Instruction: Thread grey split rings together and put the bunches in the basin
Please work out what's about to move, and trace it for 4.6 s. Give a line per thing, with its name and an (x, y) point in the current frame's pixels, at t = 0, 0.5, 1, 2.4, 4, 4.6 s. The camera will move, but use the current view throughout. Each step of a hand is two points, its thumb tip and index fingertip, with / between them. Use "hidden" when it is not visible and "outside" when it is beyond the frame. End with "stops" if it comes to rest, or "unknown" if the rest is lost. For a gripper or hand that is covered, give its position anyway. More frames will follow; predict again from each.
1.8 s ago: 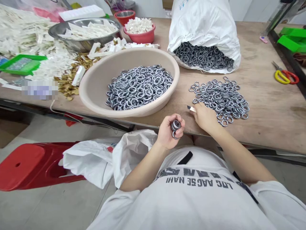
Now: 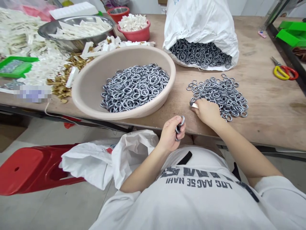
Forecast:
small white-handled knife: (195, 105) (201, 113) (200, 118) (190, 123) (223, 104) (218, 112)
bunch of grey rings: (180, 127) (188, 127) (186, 125) (184, 127) hidden hidden
left hand: (183, 118)/(182, 124) (191, 112)/(195, 123) (188, 110)/(187, 121) (186, 113)/(185, 123) (188, 95)/(188, 97) (210, 116)/(207, 124)
right hand: (193, 108)/(197, 106) (196, 115)/(197, 120) (192, 120)/(194, 118) (185, 124)/(194, 129) (217, 104)/(218, 100) (210, 113)/(207, 114)

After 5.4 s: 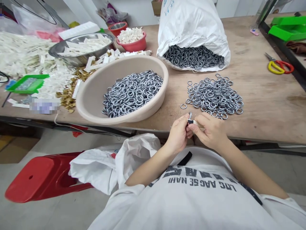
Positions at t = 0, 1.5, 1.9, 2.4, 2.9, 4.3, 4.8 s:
small white-handled knife: (194, 122) (190, 113) (184, 124) (185, 108) (186, 97) hidden (187, 98)
bunch of grey rings: (189, 119) (179, 122) (179, 121) (184, 131) (170, 128) (185, 133) (170, 128)
left hand: (192, 113)/(188, 124) (177, 114)/(180, 125) (178, 112)/(181, 124) (181, 119)/(182, 132) (173, 119)/(171, 119) (185, 120)/(183, 132) (173, 115)/(176, 119)
right hand: (190, 126)/(197, 128) (182, 116)/(186, 119) (179, 127)/(187, 129) (190, 105)/(195, 114) (184, 100)/(185, 103) (193, 105)/(197, 114) (187, 101)/(188, 104)

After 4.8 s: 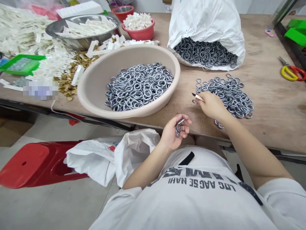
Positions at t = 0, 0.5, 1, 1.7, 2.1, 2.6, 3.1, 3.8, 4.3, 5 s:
small white-handled knife: (197, 96) (199, 116) (196, 124) (205, 96) (206, 95) (204, 121) (202, 120) (205, 98) (196, 90) (200, 117)
bunch of grey rings: (179, 127) (192, 125) (189, 125) (185, 128) (181, 126) (193, 126) (190, 129) (185, 127) (178, 125) (192, 126)
left hand: (184, 115)/(186, 118) (193, 112)/(195, 122) (189, 110)/(190, 123) (188, 116)/(186, 127) (184, 112)/(185, 117) (194, 115)/(195, 123) (193, 116)/(192, 128) (187, 116)/(188, 125) (182, 111)/(182, 117) (192, 113)/(195, 123)
right hand: (197, 100)/(198, 103) (195, 117)/(192, 118) (192, 127)/(198, 129) (198, 100)/(204, 98) (197, 97)/(200, 104) (194, 123)/(194, 116) (195, 122)/(198, 124) (199, 103)/(205, 101) (193, 94)/(194, 97) (191, 122)/(192, 117)

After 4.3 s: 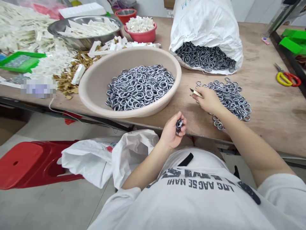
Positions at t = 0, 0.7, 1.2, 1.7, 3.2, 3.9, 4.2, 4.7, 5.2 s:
small white-handled knife: (196, 93) (201, 118) (195, 126) hidden (196, 120) (197, 88) (197, 79) (200, 104) (201, 116)
bunch of grey rings: (179, 126) (192, 127) (190, 127) (190, 132) (189, 126) (186, 130) (181, 129) (184, 123) (189, 123)
left hand: (182, 112)/(183, 118) (193, 114)/(195, 124) (190, 113)/(191, 124) (194, 120)/(193, 132) (190, 110)/(189, 122) (190, 118)/(188, 130) (184, 118)/(189, 120) (187, 109)/(187, 115) (188, 113)/(190, 119)
right hand: (193, 96)/(194, 99) (192, 123)/(192, 118) (194, 129)/(199, 131) (201, 103)/(206, 109) (194, 121)/(196, 124) (203, 94)/(203, 102) (196, 83)/(201, 80) (189, 102)/(188, 104) (191, 120)/(187, 112)

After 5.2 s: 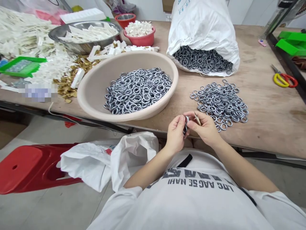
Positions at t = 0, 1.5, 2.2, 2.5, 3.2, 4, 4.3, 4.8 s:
small white-handled knife: (197, 119) (192, 93) (193, 121) (199, 114) (192, 122) (196, 98) (190, 94) (196, 114)
bunch of grey rings: (185, 126) (172, 130) (184, 132) (184, 131) (186, 135) (180, 135) (172, 129) (186, 131)
left hand: (184, 116)/(187, 122) (173, 119)/(176, 122) (185, 118)/(189, 126) (187, 118)/(188, 127) (188, 123)/(187, 133) (184, 124)/(185, 134) (174, 119)/(178, 119) (189, 120)/(190, 126)
right hand: (187, 123)/(184, 115) (191, 96)/(192, 97) (184, 125)/(185, 119) (192, 116)/(190, 118) (192, 123)/(203, 131) (191, 100)/(194, 102) (189, 93)/(193, 96) (188, 119)/(188, 121)

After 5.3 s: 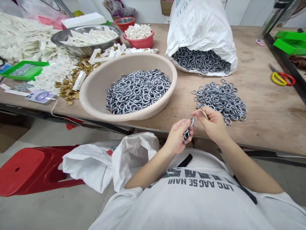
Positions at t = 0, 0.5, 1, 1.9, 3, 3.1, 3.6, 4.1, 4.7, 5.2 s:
small white-handled knife: (204, 113) (197, 126) (197, 116) (218, 113) (217, 113) (217, 113) (211, 117) (207, 123) (206, 125) (210, 121)
bunch of grey rings: (188, 131) (188, 130) (183, 126) hidden hidden hidden hidden hidden hidden hidden
bunch of grey rings: hidden hidden hidden hidden (205, 119) (205, 119) (204, 118) (200, 119) (201, 122) (199, 123)
left hand: (192, 119)/(191, 127) (191, 120)/(191, 126) (188, 122)/(188, 130) (201, 110)/(202, 108) (207, 115)/(207, 121) (206, 116)/(206, 119) (206, 118)/(206, 123) (204, 118)/(200, 124) (205, 120)/(200, 127) (202, 122)/(199, 129)
right hand: (197, 114)/(193, 117) (194, 130)/(199, 135) (194, 118)/(191, 117) (213, 112)/(214, 114) (209, 111)/(206, 111) (209, 111)/(207, 111) (204, 121)/(201, 114) (205, 127)/(208, 131) (204, 129)/(209, 134) (201, 125)/(198, 115)

